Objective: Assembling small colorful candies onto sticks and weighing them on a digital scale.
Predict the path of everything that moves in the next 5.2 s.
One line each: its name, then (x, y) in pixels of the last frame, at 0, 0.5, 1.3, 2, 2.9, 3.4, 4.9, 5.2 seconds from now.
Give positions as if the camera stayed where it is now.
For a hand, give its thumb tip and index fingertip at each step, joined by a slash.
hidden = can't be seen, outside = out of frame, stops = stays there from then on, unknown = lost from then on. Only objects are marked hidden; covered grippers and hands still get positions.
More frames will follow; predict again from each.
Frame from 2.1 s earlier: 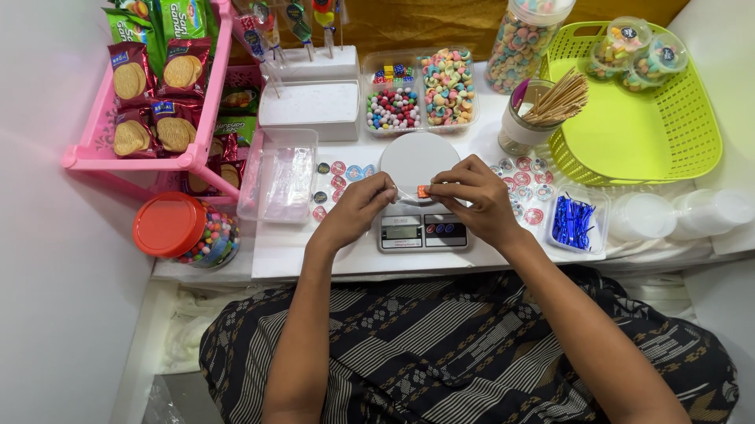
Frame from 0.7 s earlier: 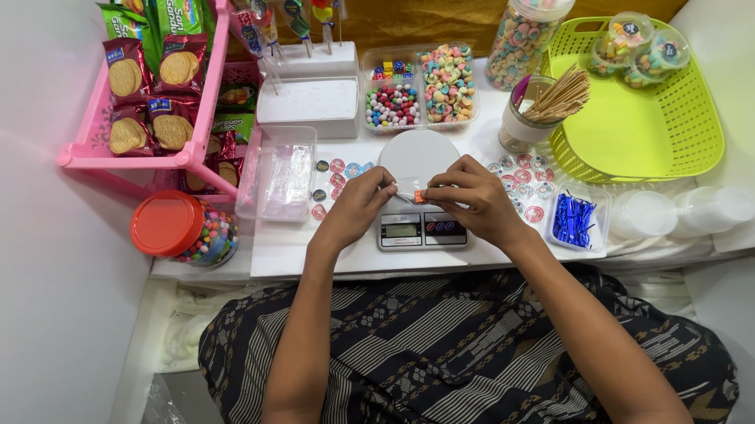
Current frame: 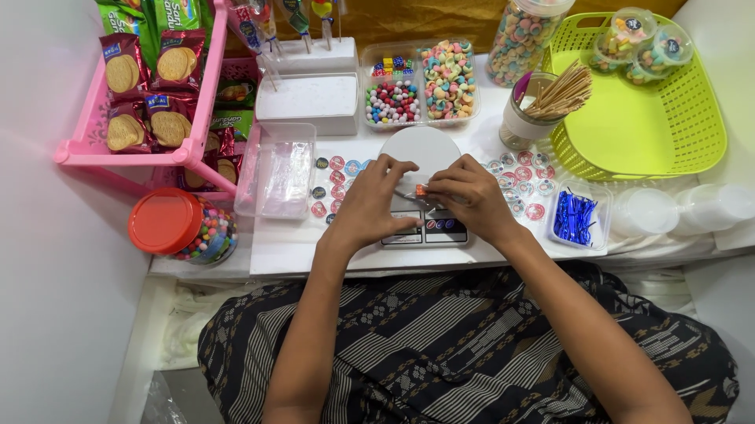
left hand: (419, 223)/(415, 169) (415, 199)/(421, 175) (420, 215)/(418, 173) (419, 208)/(422, 176) (424, 211)/(425, 176) (413, 203)/(427, 173) (421, 196)/(439, 168) (424, 198)/(442, 170)
right hand: (429, 191)/(425, 188) (429, 189)/(426, 183) (429, 188)/(428, 182) (427, 189)/(432, 186) (441, 189)/(437, 186) (439, 188)/(436, 187) (459, 192)/(453, 187) (455, 194)/(449, 188)

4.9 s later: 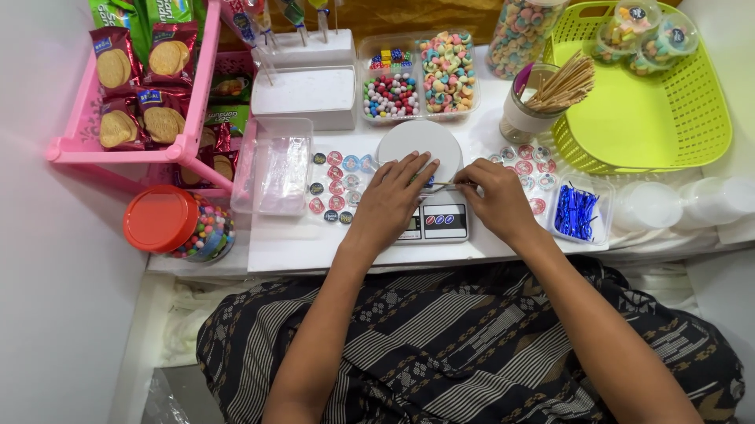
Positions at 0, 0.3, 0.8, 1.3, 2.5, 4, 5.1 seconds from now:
stick with orange, green and blue dice candies: (429, 184) (431, 187) (436, 187) (406, 178) (436, 184) (409, 179) (412, 174)
small clear plastic bag: (407, 185) (406, 182) (408, 180) (409, 181) (415, 180) (419, 182) (421, 177)
left hand: (422, 190)/(440, 161) (425, 193)/(443, 163) (432, 195)/(448, 168) (435, 201)/(452, 169) (428, 191)/(443, 165) (377, 199)/(380, 173) (411, 203)/(414, 180)

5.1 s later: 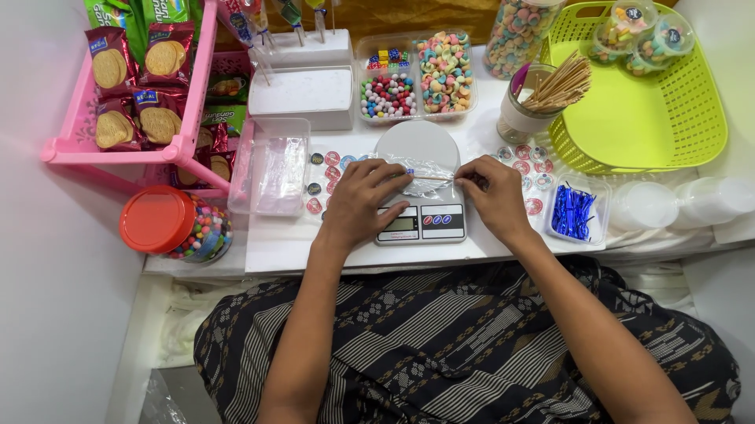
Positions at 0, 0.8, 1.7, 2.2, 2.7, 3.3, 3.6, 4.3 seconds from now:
left hand: (408, 202)/(411, 178) (412, 195)/(417, 179) (418, 191)/(420, 183) stops
right hand: (456, 181)/(455, 179) (443, 171)/(442, 158) (428, 174)/(423, 166) (430, 170)/(425, 166) (427, 177)/(424, 180) (431, 177)/(430, 173) (427, 172)/(426, 172) (423, 185)/(425, 182)

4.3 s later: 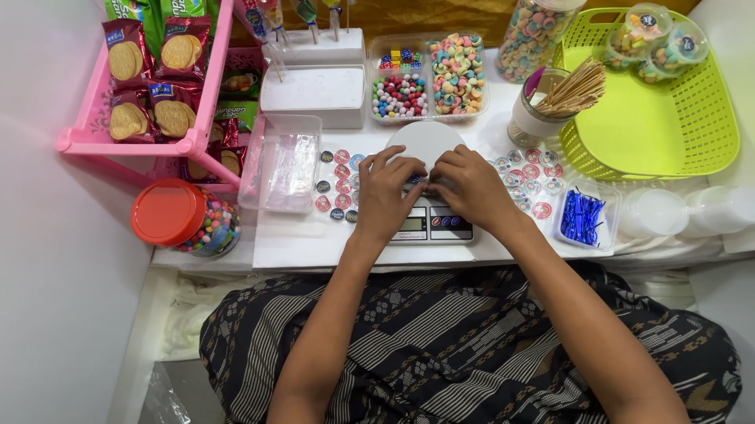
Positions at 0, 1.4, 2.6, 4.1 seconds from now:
left hand: (426, 186)/(425, 174) (418, 188)/(419, 183) (422, 181)/(421, 168) (400, 173)/(393, 168)
right hand: (431, 184)/(434, 181) (426, 187)/(434, 184) (435, 180)/(431, 179) (446, 188)/(443, 189)

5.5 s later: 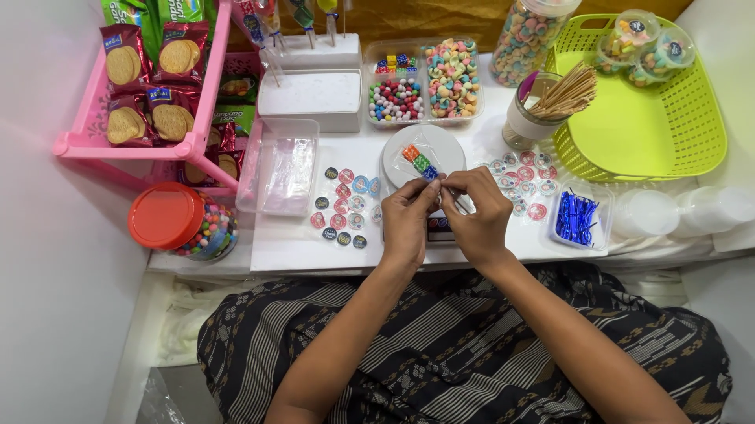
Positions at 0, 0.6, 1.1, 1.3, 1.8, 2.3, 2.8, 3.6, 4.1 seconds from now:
stick with orange, green and blue dice candies: (423, 165) (434, 163) (442, 170) (446, 170) (455, 174) stops
small clear plastic bag: (423, 161) (434, 162) (444, 167) (446, 166) (453, 169) stops
left hand: (440, 181)/(443, 183) (440, 183)/(450, 179) (443, 190)/(458, 196) (444, 189)/(461, 195) (449, 192)/(463, 199) (444, 192)/(459, 201) (450, 196)/(463, 205) (446, 194)/(456, 201) (451, 191)/(456, 199)
right hand: (443, 182)/(440, 184) (446, 176)/(446, 164) (447, 183)/(450, 178) (447, 182)/(451, 179) (454, 172)/(457, 177) (453, 183)/(457, 179) stops

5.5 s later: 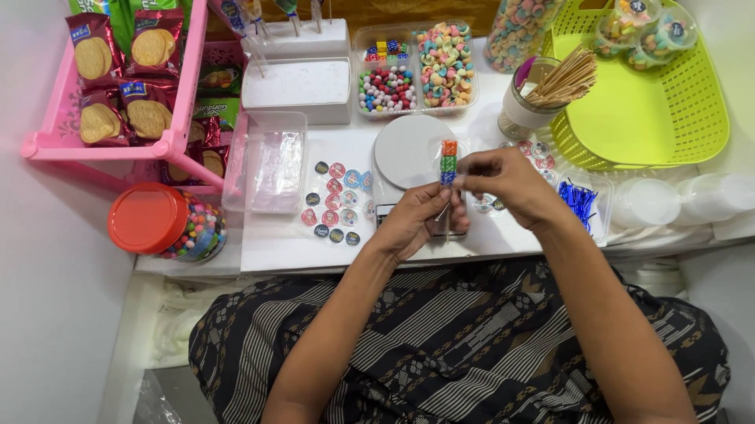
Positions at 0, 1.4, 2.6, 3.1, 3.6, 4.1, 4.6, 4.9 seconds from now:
stick with orange, green and blue dice candies: (448, 166) (437, 155) (478, 171) (469, 167) (472, 171) (503, 214) (534, 260) (530, 251)
small clear plastic bag: (448, 161) (437, 152) (478, 167) (470, 163) (474, 166) (505, 213) (538, 263) (534, 254)
blue twist tie: hidden hidden (475, 198) (470, 198) (468, 202) (489, 227) (509, 251) (502, 244)
left hand: (448, 189)/(455, 200) (446, 180)/(454, 195) (467, 195)/(459, 189) (460, 191)/(451, 188) (461, 194)/(456, 192) (486, 225)/(482, 222) (502, 266)/(499, 264) (493, 256)/(498, 250)
right hand: (457, 186)/(455, 180) (538, 179)/(538, 164) (472, 201)/(476, 204) (469, 205)/(467, 202) (482, 193)/(477, 203) (489, 198)/(496, 213) (517, 251)/(522, 248) (501, 240)/(509, 244)

